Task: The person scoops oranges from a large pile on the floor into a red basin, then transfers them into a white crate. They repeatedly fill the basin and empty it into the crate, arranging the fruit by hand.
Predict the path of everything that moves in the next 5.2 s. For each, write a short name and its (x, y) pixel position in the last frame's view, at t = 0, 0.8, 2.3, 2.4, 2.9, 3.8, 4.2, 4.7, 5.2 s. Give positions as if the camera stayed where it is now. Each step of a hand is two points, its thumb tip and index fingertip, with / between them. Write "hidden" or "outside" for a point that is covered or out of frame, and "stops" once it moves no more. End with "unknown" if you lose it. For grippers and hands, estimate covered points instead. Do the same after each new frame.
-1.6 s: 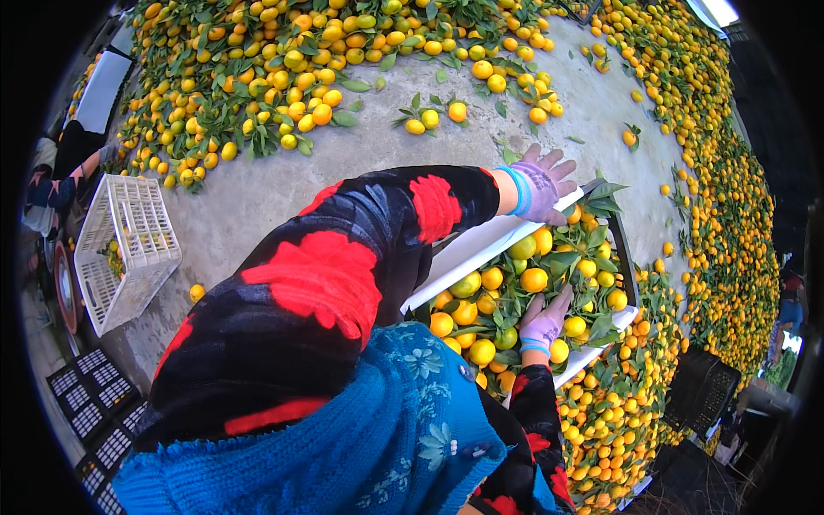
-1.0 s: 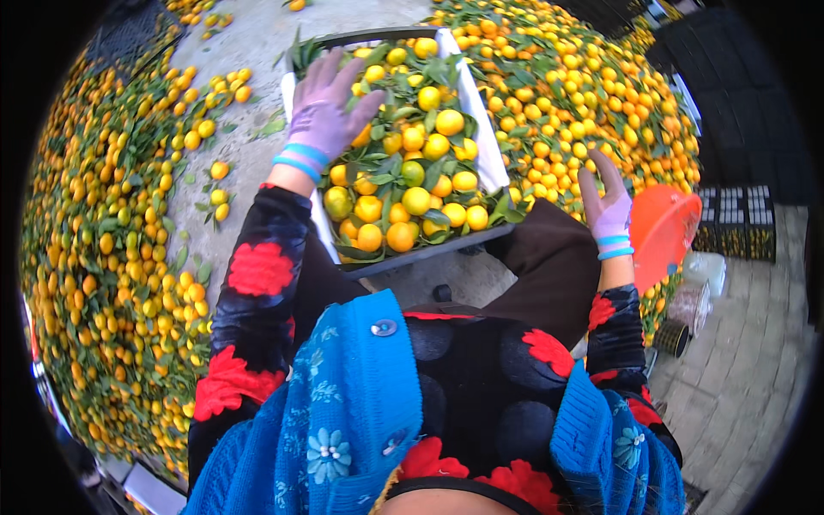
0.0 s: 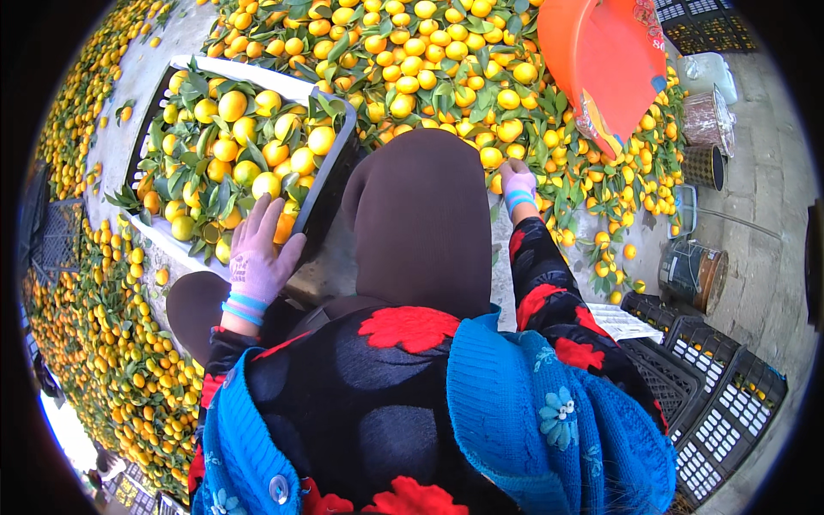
large deep-orange mandarin: hidden hidden (428, 334) (432, 325) (387, 308) (365, 324) (355, 352) (356, 340) (355, 342)
left hand: (295, 240)/(276, 203) (316, 245)/(315, 224) (326, 278)/(305, 265) (328, 283)/(312, 269) (387, 323)/(371, 307) (284, 322)/(275, 311) (361, 350)/(342, 313) (360, 342)/(346, 316) (363, 344)/(350, 325)
right hand: (501, 165)/(507, 161) (507, 136)/(528, 128) (402, 300)/(391, 311) (407, 287)/(400, 307) (374, 277)/(361, 283) (363, 303)/(350, 278) (354, 344)/(352, 301) (368, 335)/(358, 308) (362, 332)/(358, 313)

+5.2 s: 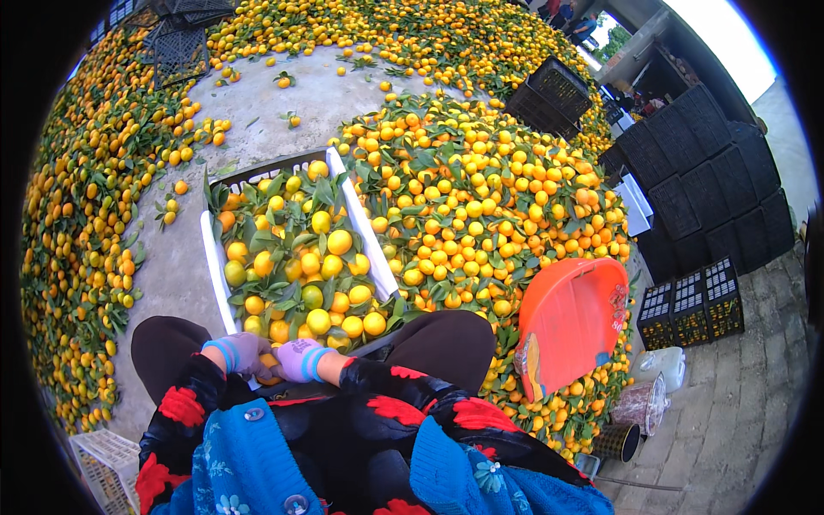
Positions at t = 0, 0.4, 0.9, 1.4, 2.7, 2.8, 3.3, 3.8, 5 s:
yellow-orange mandarin: hidden hidden hidden hidden (307, 357) (304, 343) (339, 342) (323, 349) (320, 351)
left hand: (268, 379)/(268, 363) (267, 375)/(274, 353) (262, 379)/(276, 365) (260, 389)/(275, 377) (273, 377)/(282, 350) (276, 374)/(280, 355) (307, 367)/(302, 352) (293, 370)/(300, 344) (317, 358)/(316, 320)
right hand: (275, 372)/(280, 361) (304, 319)/(301, 291) (471, 279)/(469, 279) (435, 261)/(443, 273) (313, 373)/(302, 341) (310, 359)/(301, 326) (341, 350)/(338, 326) (329, 352)/(325, 334) (328, 335)/(327, 328)

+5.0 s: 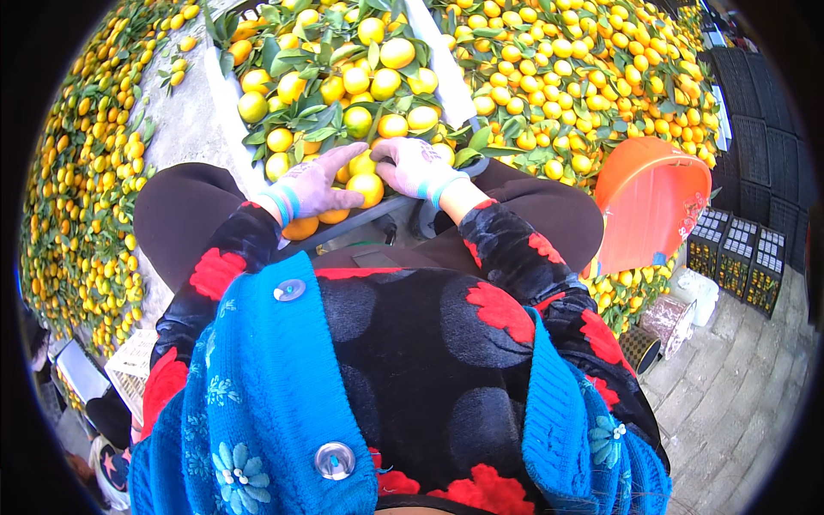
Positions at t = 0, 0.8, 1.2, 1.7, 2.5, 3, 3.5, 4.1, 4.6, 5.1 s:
yellow mandarin: hidden (513, 109) (500, 103) (547, 67) (626, 228) (326, 84) hidden hidden hidden hidden
left hand: (361, 199)/(362, 150) (350, 217)/(354, 165) (348, 222)/(355, 169) (359, 210)/(363, 158) (350, 219)/(348, 171) (320, 99)/(342, 42) (109, 340)/(108, 328) (330, 125)/(328, 108) (355, 175)/(353, 158) (352, 172)/(348, 162)
right hand: (376, 168)/(375, 160) (513, 112)/(516, 100) (501, 111)/(502, 93) (561, 79)/(549, 59) (642, 221)/(625, 203) (349, 99)/(338, 38) (426, 28)/(416, 16) (613, 113)/(607, 103) (544, 129)/(549, 122) (515, 96)/(530, 88)

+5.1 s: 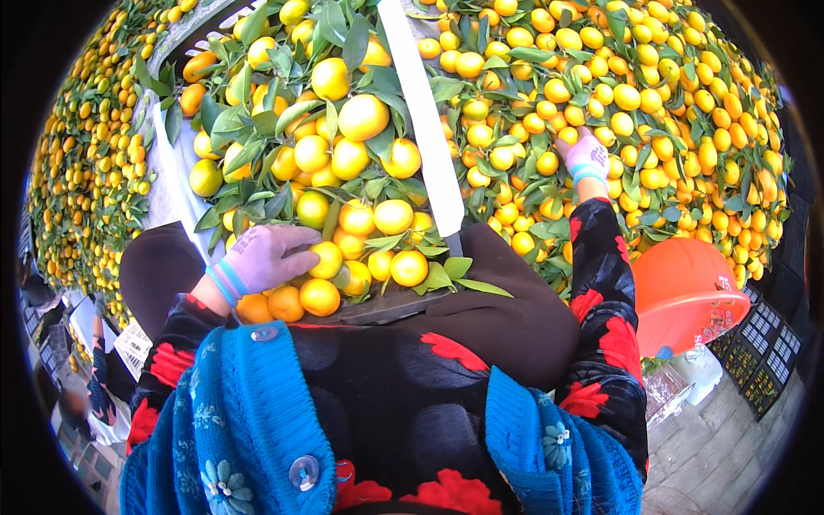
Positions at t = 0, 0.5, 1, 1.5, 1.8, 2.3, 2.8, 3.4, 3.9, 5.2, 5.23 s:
yellow-orange mandarin: (568, 135) (483, 190) (373, 247) (358, 252) (361, 256) (361, 256) (361, 256) hidden hidden hidden hidden
yellow mandarin with leaves: hidden hidden hidden hidden hidden hidden (535, 96) (347, 282) (350, 290) stops
left hand: (311, 262)/(314, 239) (331, 247)/(337, 219) (338, 245)/(346, 206) (334, 255)/(343, 225) (340, 261)/(352, 227) (342, 280)/(354, 256) (342, 274)/(354, 249) (346, 249)/(359, 222) (354, 266)/(368, 236) (341, 294)/(348, 258) (341, 294)/(349, 257)
right hand: (556, 140)/(577, 130) (496, 223)/(492, 150) (387, 261)/(378, 241) (380, 251)/(371, 231) (509, 99)/(520, 80) (468, 81)/(474, 59) (519, 109)/(549, 76) (365, 276)/(379, 233) (379, 284)/(388, 262) (538, 205)/(562, 185) (543, 202)/(563, 186)

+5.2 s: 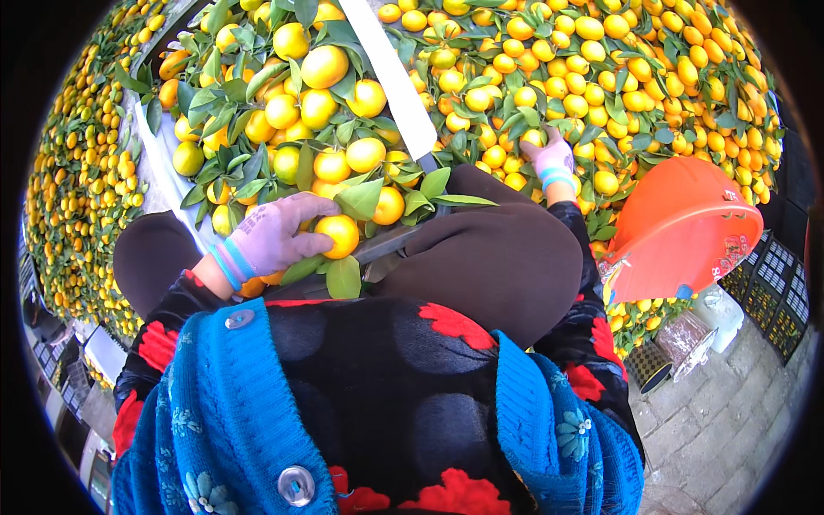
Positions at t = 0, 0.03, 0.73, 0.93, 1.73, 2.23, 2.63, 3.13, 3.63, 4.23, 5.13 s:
yellow-orange mandarin: (533, 139) (535, 137) (390, 183) (382, 216) (376, 220) (376, 222) (377, 221) (382, 218) (389, 214) (383, 216) (366, 222)
mandarin with long leaves: hidden hidden hidden hidden hidden hidden hidden (552, 73) (407, 198) (414, 196) (405, 194)
left hand: (326, 247)/(331, 211) (326, 247)/(332, 211) (347, 226)/(353, 180) (348, 219)/(359, 157) (377, 213)/(380, 184) (372, 209)/(359, 212) (377, 215)/(368, 205) (391, 195)/(393, 181) (395, 190)/(394, 164) (388, 198)/(388, 176) (362, 218)/(365, 202)
right hand: (526, 147)/(548, 125) (530, 143)/(548, 125) (393, 195)/(406, 146) (396, 218)/(396, 174) (465, 179)/(475, 125) (549, 113)/(559, 99) (534, 137)/(554, 115) (527, 80)/(557, 34) (436, 205)/(421, 155) (427, 203)/(421, 155) (591, 127)/(613, 109)

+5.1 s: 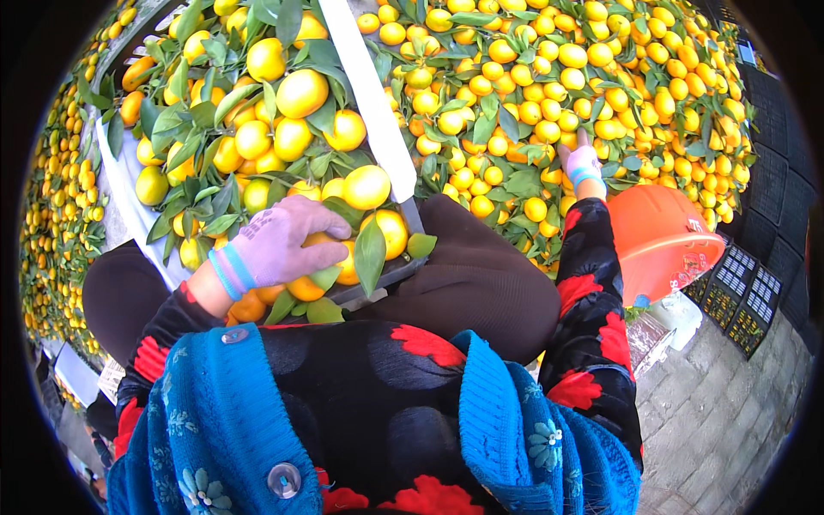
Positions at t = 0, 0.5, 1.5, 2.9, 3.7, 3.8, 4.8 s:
round yellow-orange mandarin: hidden hidden (526, 107) (199, 261) (196, 283) (195, 282) (211, 258)
left hand: (338, 256)/(340, 237) (335, 244)/(339, 238) (248, 229)/(254, 203) (196, 262)/(194, 231) (185, 282)/(183, 264) (185, 281)/(184, 263) (209, 255)/(209, 230)
right hand: (560, 149)/(583, 131) (551, 147)/(571, 137) (522, 137)/(518, 59) (598, 174)/(599, 159) (501, 173)/(525, 142) (502, 170)/(526, 142) (234, 263)/(245, 214)

